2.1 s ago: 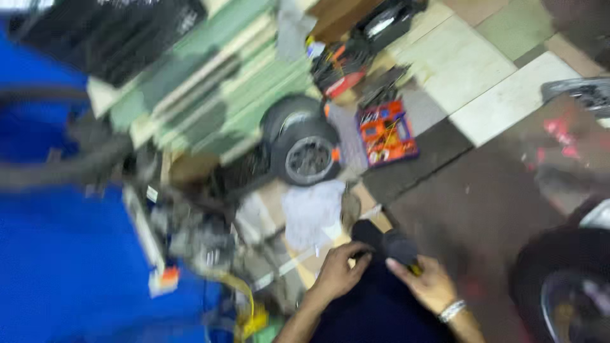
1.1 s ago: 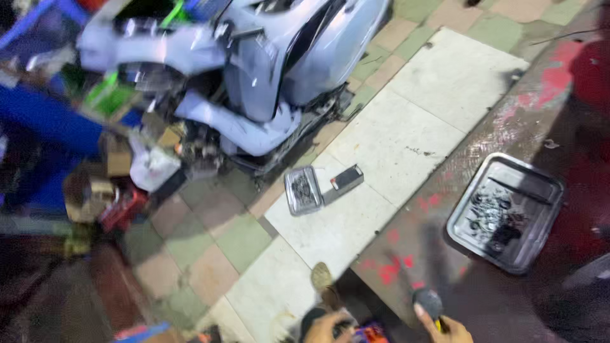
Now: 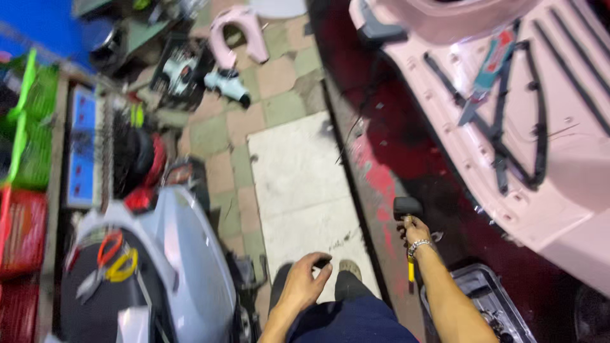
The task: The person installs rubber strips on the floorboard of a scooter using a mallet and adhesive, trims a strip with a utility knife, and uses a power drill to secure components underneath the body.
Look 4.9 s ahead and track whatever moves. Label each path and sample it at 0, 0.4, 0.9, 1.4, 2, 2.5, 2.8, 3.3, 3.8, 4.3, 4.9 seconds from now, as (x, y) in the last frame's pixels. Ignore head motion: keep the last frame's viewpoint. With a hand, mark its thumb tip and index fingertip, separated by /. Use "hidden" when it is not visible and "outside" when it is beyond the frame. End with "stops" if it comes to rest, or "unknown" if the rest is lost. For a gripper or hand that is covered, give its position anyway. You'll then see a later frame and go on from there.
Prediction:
rubber mallet with yellow handle: (409, 221) (421, 211) (424, 216) stops
teal and red utility knife: (490, 69) (490, 69) (593, 47) (571, 48) stops
long black rubber strip: (501, 119) (501, 119) (501, 119) (501, 119) (491, 105) (490, 87) (501, 81) (526, 68) (564, 48) (496, 83) (476, 108)
black rubber strip with studs: (477, 122) (477, 122) (477, 122) (461, 111) (508, 103) stops
left hand: (329, 267)/(328, 258) (446, 78)/(471, 68) (557, 41)/(596, 17) (467, 106)/(493, 93) (484, 117)/(507, 115) (473, 118)/(492, 120) (504, 134)/(525, 128) (522, 110)/(545, 104) (559, 29)/(595, 10) (529, 72)/(549, 71) (469, 92)/(487, 79)
right hand: (404, 214)/(398, 218) (414, 205)/(415, 213) (386, 194)/(390, 201) (427, 177)/(433, 181) (485, 159)/(505, 153) outside unknown

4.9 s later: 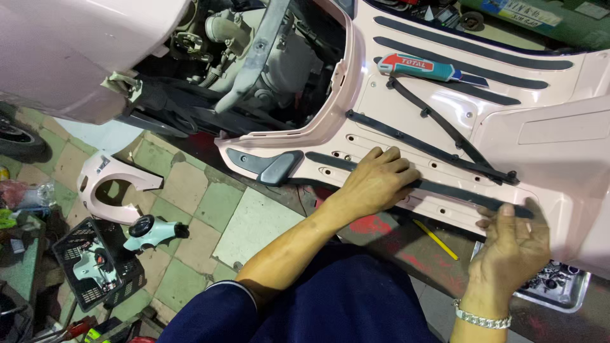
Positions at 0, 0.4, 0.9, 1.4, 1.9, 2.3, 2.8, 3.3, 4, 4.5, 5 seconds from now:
long black rubber strip: (419, 184) (463, 185) (493, 199) (463, 202) (451, 201) (462, 199) (487, 211) (463, 204) (464, 209) (465, 217) (460, 212)
left hand: (411, 193)/(418, 177) (430, 194)/(432, 170) (422, 192)/(443, 176) (358, 172)/(371, 164) (353, 179)/(365, 169) (473, 225)/(490, 212) (505, 234)/(513, 227) (476, 236)/(500, 234) (464, 226)/(484, 222) (446, 217)/(456, 210) (436, 215)/(453, 212)
right hand: (506, 203)/(520, 198) (494, 195)/(500, 178) (517, 216)/(508, 215) (506, 226)/(493, 227) (496, 222)/(479, 227) (464, 239)/(454, 237) (477, 258)/(473, 252) (515, 238)/(522, 237) (514, 229)/(519, 234) (485, 225)/(479, 226) (454, 211)/(448, 213)

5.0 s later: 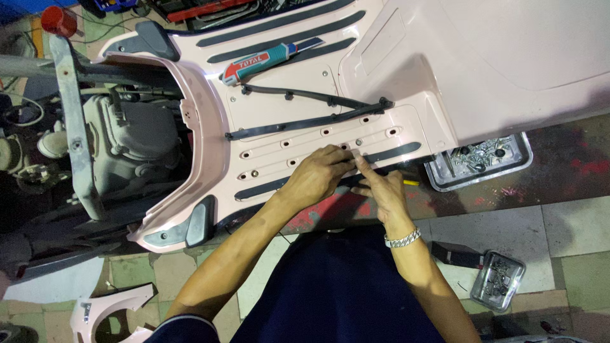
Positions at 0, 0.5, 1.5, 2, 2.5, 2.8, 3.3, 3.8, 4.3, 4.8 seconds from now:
rubber mallet with yellow handle: (408, 182) (408, 182) (408, 182) (386, 185) (374, 186) (368, 187) (361, 179) (345, 167) (359, 169) (354, 176)
left hand: (344, 174)/(353, 163) (335, 175)/(334, 160) (337, 174)/(340, 161) (340, 176)/(340, 164) (338, 181)/(347, 169) (341, 184)/(345, 173) (336, 181)/(333, 175) (331, 186)/(326, 176) (326, 190)/(324, 175) (314, 182)/(317, 171)
right hand: (358, 160)/(361, 162) (354, 159)/(360, 159) (354, 160)/(360, 167) (358, 164)/(361, 170) (370, 193)/(377, 172) (366, 193)/(374, 193) (384, 188)/(389, 189) (374, 168)/(380, 166) (384, 177)/(390, 179) (368, 172)/(373, 185)

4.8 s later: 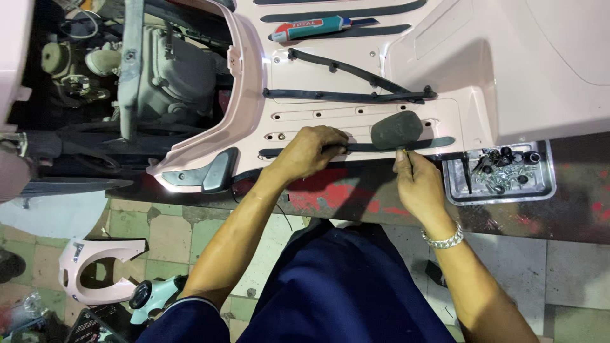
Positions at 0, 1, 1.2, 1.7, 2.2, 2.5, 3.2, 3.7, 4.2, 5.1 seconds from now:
rubber mallet with yellow handle: (397, 134) (361, 132) (348, 136) (379, 146) (395, 146) (395, 146) (384, 145) (398, 140) (402, 125) (438, 143)
left hand: (342, 151)/(347, 141) (317, 158)/(315, 152) (315, 158)/(315, 149) (324, 158)/(325, 145) (320, 159)/(321, 146) (324, 160)/(324, 147) (324, 164)/(326, 150) (359, 167)/(363, 150) (354, 160)/(355, 152) (361, 152)/(369, 143)
right hand: (398, 152)/(398, 168) (368, 154)/(370, 147) (359, 155)/(368, 158) (382, 161)/(389, 156) (400, 167)/(411, 156) (397, 163)/(405, 160) (389, 163)/(402, 164) (401, 154)/(411, 157) (405, 149)/(412, 144) (436, 161)/(439, 177)

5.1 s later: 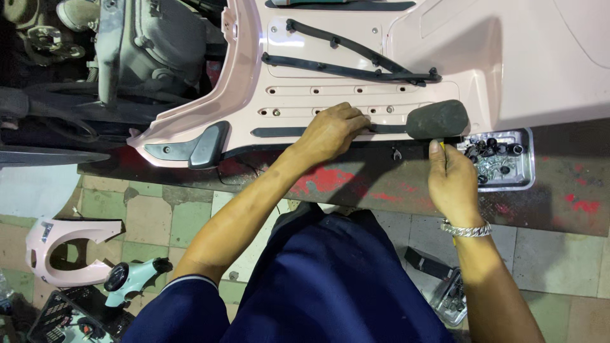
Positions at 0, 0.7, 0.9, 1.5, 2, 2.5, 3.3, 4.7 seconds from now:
rubber mallet with yellow handle: (437, 125) (428, 122) (428, 113) (414, 115) (445, 171) (412, 201) (365, 169) (369, 165)
teal and red utility knife: (310, 2) (310, 2) (310, 2) (310, 2) (310, 2) (310, 2) (310, 2) outside
left hand: (359, 132)/(367, 122) (375, 139)/(372, 128) (369, 139)/(374, 127) (369, 141)/(373, 121) (371, 128)/(379, 117) (377, 112)/(375, 111) (377, 116)/(376, 111) (375, 121)/(378, 112)
right hand: (434, 143)/(435, 160) (427, 142)/(428, 157) (428, 140)/(427, 136) (416, 138)/(422, 145) (437, 185)/(429, 202) (411, 214)/(409, 223) (366, 172)/(368, 169) outside

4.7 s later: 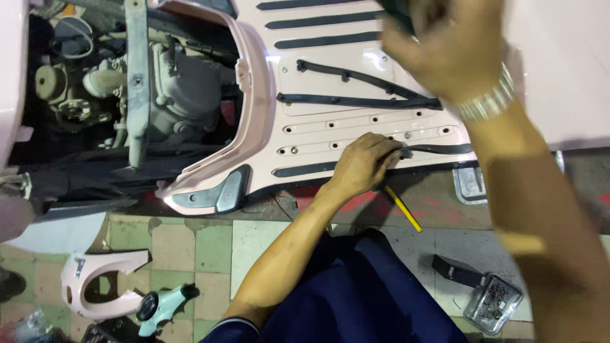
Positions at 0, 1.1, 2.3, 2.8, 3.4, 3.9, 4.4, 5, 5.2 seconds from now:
teal and red utility knife: (398, 13) (404, 193) (415, 184) (410, 191) (411, 189) (413, 187) (416, 187) (418, 197) (420, 198)
left hand: (397, 154)/(398, 145) (393, 154)/(390, 159) (406, 162)/(401, 155) (403, 159)/(402, 153) (403, 159)/(400, 155) (403, 158)/(402, 154) (407, 163)/(404, 151) stops
right hand: (418, 34)/(447, 8) (400, 206)/(420, 193) (411, 186)/(415, 184) (408, 188)/(411, 182) (408, 188)/(411, 181) (408, 185)/(413, 185) (411, 183)/(415, 181) (412, 193)/(416, 189) (414, 195)/(418, 191)

